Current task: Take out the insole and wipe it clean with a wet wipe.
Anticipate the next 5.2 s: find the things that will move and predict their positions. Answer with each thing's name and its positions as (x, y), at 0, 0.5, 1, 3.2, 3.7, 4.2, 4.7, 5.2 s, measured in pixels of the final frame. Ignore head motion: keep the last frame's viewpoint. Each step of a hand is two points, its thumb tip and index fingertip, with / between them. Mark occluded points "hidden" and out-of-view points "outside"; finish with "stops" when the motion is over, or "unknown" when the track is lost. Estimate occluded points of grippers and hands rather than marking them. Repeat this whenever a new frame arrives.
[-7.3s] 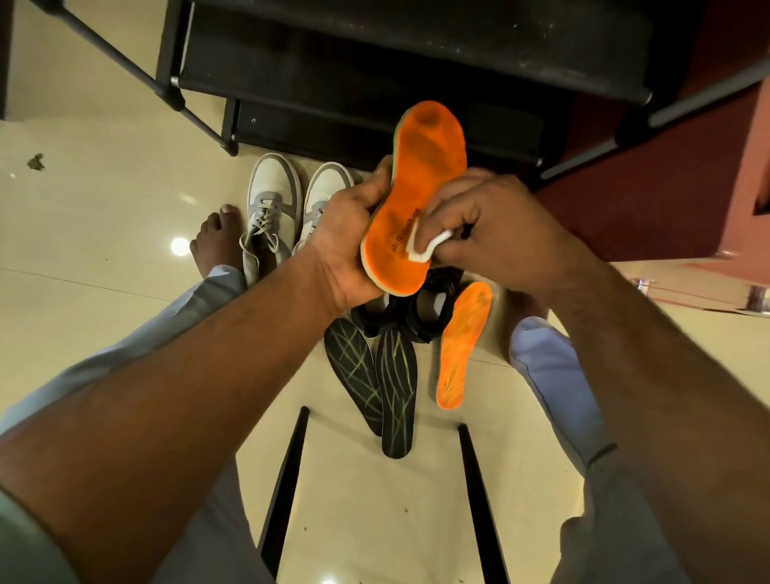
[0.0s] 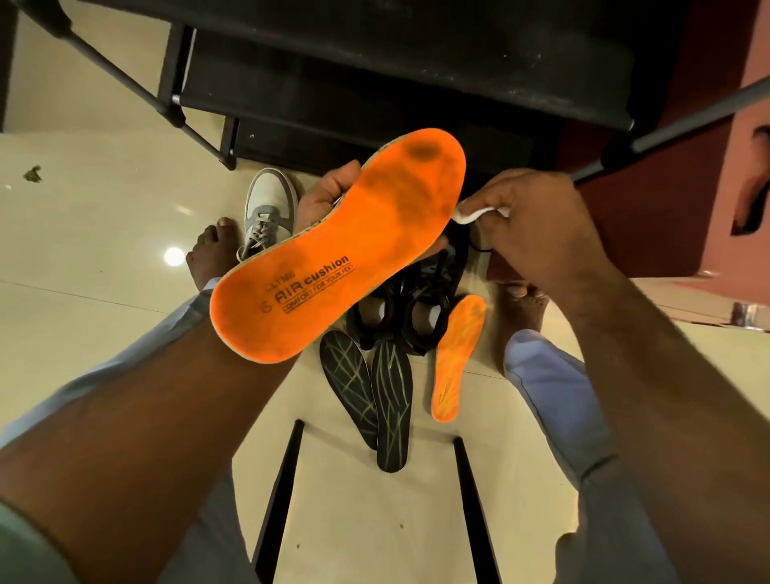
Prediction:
orange insole with dark stains: hidden hidden (389, 280) (501, 367) stops
orange insole with yellow streaks: (456, 355) (456, 355) (456, 355) (465, 360) (431, 369) (419, 345) (402, 273) (396, 307)
folded white wet wipe: (476, 214) (441, 208) (479, 173) (515, 337) (480, 276) (443, 205) (447, 154) (412, 189)
right hand: (488, 206)/(459, 200) (442, 215)/(427, 198) (480, 176)/(470, 147) (513, 332)/(514, 331) (477, 268)/(475, 263) (441, 218)/(439, 198) (450, 152)/(448, 139) (427, 195)/(409, 177)

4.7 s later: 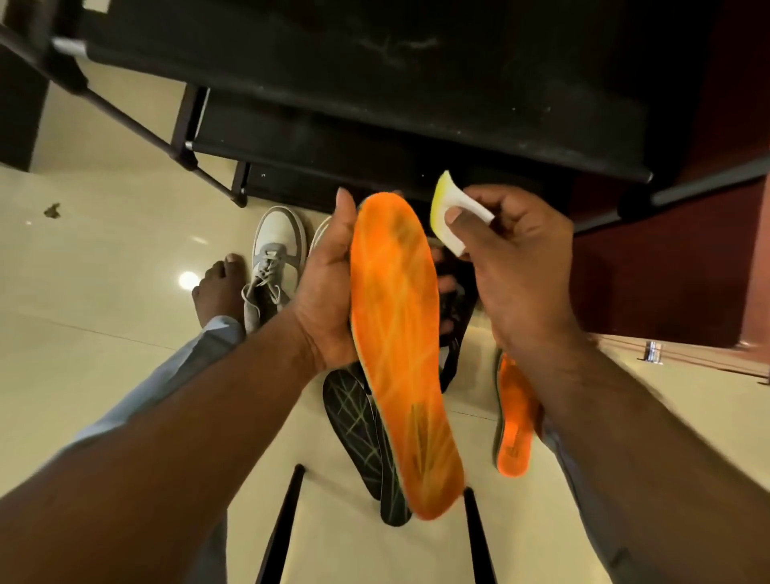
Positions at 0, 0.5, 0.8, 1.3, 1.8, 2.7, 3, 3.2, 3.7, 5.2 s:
orange insole with yellow streaks: (403, 352) (397, 386) (397, 390) (401, 389) (401, 394) (412, 395) (409, 390) (404, 388) (396, 396) (405, 384)
folded white wet wipe: (455, 210) (418, 241) (407, 252) (431, 246) (396, 271) (434, 274) (430, 267) (448, 253) (412, 289) (435, 286)
left hand: (349, 198)/(435, 216) (381, 232)/(456, 268) (386, 236)/(452, 273) (386, 239)/(455, 280) (389, 239)/(453, 279) (407, 247)/(463, 282) (400, 248)/(460, 285) (395, 244)/(455, 284) (396, 248)/(461, 289) (393, 240)/(450, 277)
right hand: (457, 207)/(455, 195) (433, 249)/(415, 229) (421, 253)/(402, 242) (440, 247)/(422, 235) (413, 273)/(394, 262) (440, 280)/(422, 264) (441, 272)/(420, 257) (453, 255)/(436, 239) (408, 291)/(394, 276) (434, 283)/(424, 276)

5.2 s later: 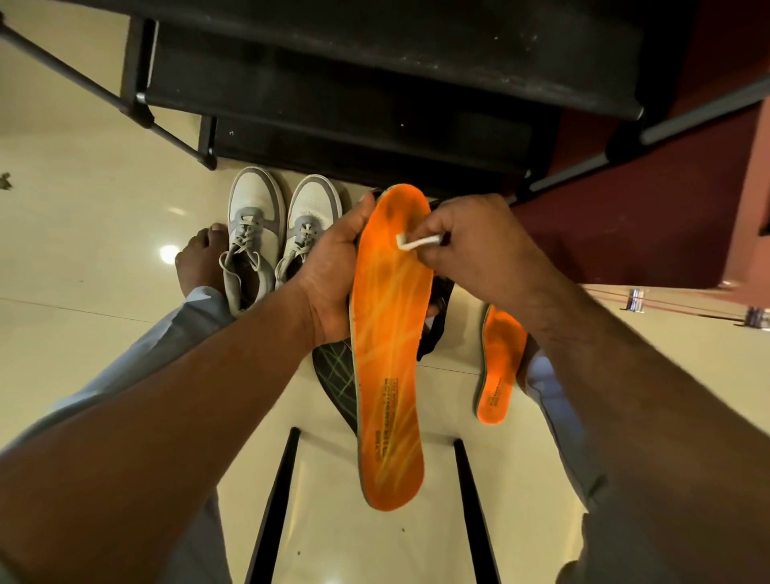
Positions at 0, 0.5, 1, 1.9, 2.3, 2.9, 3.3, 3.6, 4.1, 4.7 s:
orange insole with yellow streaks: (389, 343) (390, 349) (402, 345) (406, 332) (409, 338) (411, 339) (414, 341) (408, 342) (409, 347) (402, 346)
folded white wet wipe: (416, 242) (432, 207) (429, 232) (386, 249) (417, 221) (404, 221) (415, 240) (398, 255) (410, 252) (420, 252)
left hand: (369, 194)/(432, 232) (379, 200)/(437, 238) (376, 214)/(435, 231) (364, 195)/(416, 196) (388, 206)/(433, 216) (382, 205)/(436, 220) (379, 206)/(425, 216) (372, 203)/(419, 205) (379, 199)/(415, 193) (373, 195)/(424, 217)
right hand: (415, 239)/(404, 232) (424, 209)/(420, 201) (418, 232)/(415, 228) (382, 248)/(371, 244) (404, 208)/(403, 213) (396, 217)/(393, 214) (399, 239)/(397, 239) (392, 253)/(379, 249) (403, 251)/(392, 254) (409, 250)/(403, 250)

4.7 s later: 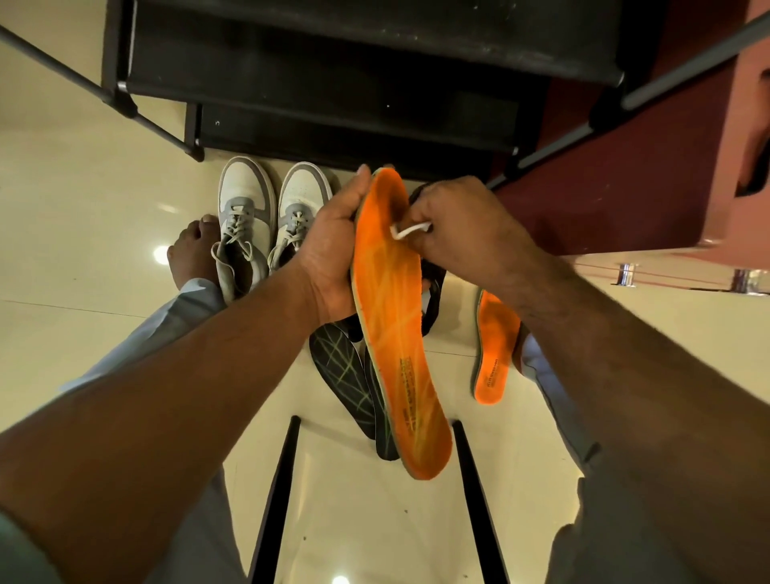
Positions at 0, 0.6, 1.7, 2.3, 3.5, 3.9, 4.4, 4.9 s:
orange insole with yellow streaks: (395, 323) (382, 307) (390, 284) (385, 272) (391, 282) (394, 293) (376, 292) (379, 289)
folded white wet wipe: (409, 229) (394, 219) (406, 220) (407, 235) (388, 220) (399, 214) (357, 220) (371, 210)
left hand: (359, 172)/(412, 194) (356, 174)/(414, 202) (325, 160)/(411, 183) (309, 157)/(412, 181) (310, 163)/(404, 186) (345, 164)/(410, 187) (356, 169)/(415, 199) (350, 163)/(417, 195)
right hand: (398, 227)/(392, 228) (390, 218)/(378, 214) (395, 224)/(389, 218) (392, 235)/(395, 234) (378, 221)/(374, 218) (394, 213)/(385, 202) (367, 224)/(349, 211) (383, 213)/(365, 201)

